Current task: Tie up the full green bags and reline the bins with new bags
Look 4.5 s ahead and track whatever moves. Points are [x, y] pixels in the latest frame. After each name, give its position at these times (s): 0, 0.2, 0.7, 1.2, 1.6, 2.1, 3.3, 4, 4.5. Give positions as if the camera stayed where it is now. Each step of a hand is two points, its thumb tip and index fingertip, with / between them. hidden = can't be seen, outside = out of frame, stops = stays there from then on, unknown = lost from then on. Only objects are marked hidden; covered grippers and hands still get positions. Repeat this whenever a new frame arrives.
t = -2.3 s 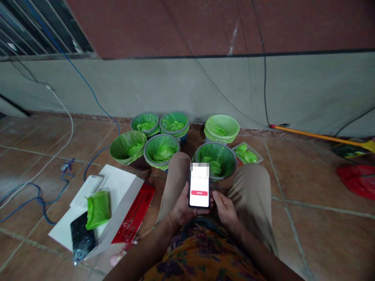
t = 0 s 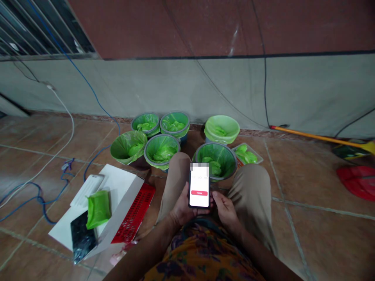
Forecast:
smartphone with lit screen: [199, 186] [199, 186] [199, 186] [199, 186] [199, 186] [199, 185] [157, 173] [135, 175] [133, 175]
left hand: [189, 183]/[210, 192] [189, 183]/[210, 192] [189, 183]/[210, 192] [189, 183]/[210, 192] [189, 183]/[210, 192] [189, 183]/[210, 193] [145, 176]/[169, 173] [124, 180]/[146, 174] [123, 180]/[144, 174]
right hand: [213, 192]/[210, 203] [213, 192]/[211, 203] [213, 192]/[211, 203] [213, 192]/[210, 203] [213, 192]/[210, 203] [213, 192]/[210, 202] [185, 178]/[178, 182] [157, 180]/[155, 181] [158, 181]/[154, 181]

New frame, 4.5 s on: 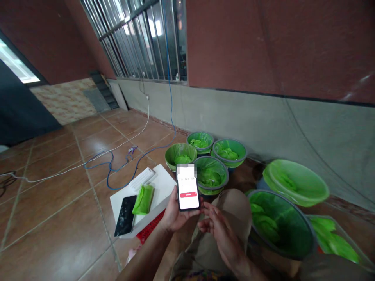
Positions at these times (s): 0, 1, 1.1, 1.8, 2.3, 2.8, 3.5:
smartphone with lit screen: [187, 187] [200, 194] [200, 194] [199, 194] [192, 192] [174, 191] [170, 191]
left hand: [178, 188]/[197, 192] [188, 193]/[208, 199] [189, 192]/[208, 198] [190, 196]/[207, 199] [185, 193]/[201, 197] [170, 192]/[181, 193] [165, 193]/[176, 191]
right hand: [212, 210]/[203, 204] [223, 221]/[210, 212] [224, 221]/[210, 212] [224, 221]/[210, 213] [219, 223]/[208, 217] [214, 226]/[207, 225] [211, 225]/[205, 225]

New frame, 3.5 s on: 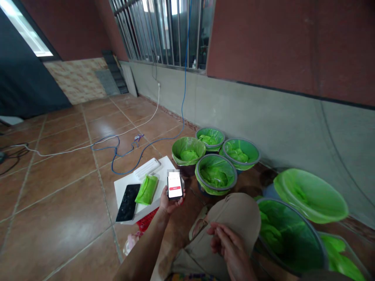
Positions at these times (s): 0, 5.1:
green drawstring trash bag: [287, 238] [282, 224]
right hand: [218, 228]/[210, 226] [325, 249]/[314, 243]

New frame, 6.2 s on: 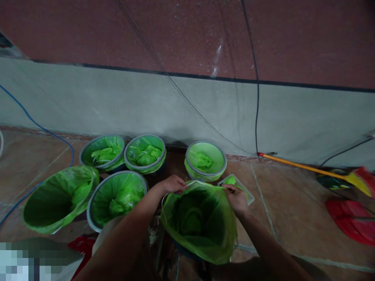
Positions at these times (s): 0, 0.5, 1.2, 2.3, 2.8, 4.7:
green drawstring trash bag: [198, 220] [198, 216] [199, 215] [195, 207] [201, 222] [200, 222]
left hand: [187, 190]/[187, 192] [173, 182]/[173, 173] [173, 181]/[173, 180] [176, 175]/[179, 173] [223, 186]/[223, 179] [215, 207]/[218, 209]
right hand: [225, 187]/[222, 186] [220, 210]/[216, 197] [236, 243]/[225, 232] [229, 209]/[224, 200] [204, 196]/[202, 191] [214, 203]/[208, 202]

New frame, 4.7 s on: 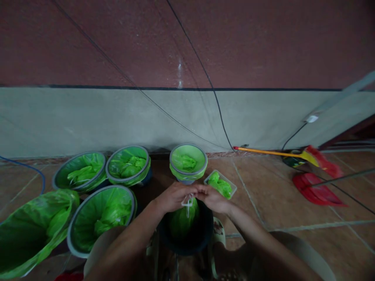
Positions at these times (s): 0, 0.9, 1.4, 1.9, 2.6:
left hand: [194, 199]/[198, 201] [179, 185]/[176, 192] [197, 196]/[195, 198] [191, 186]/[190, 191] [190, 192]/[198, 190]
right hand: [195, 197]/[190, 196] [204, 194]/[206, 200] [192, 184]/[196, 194] [190, 189]/[192, 190] [195, 192]/[189, 191]

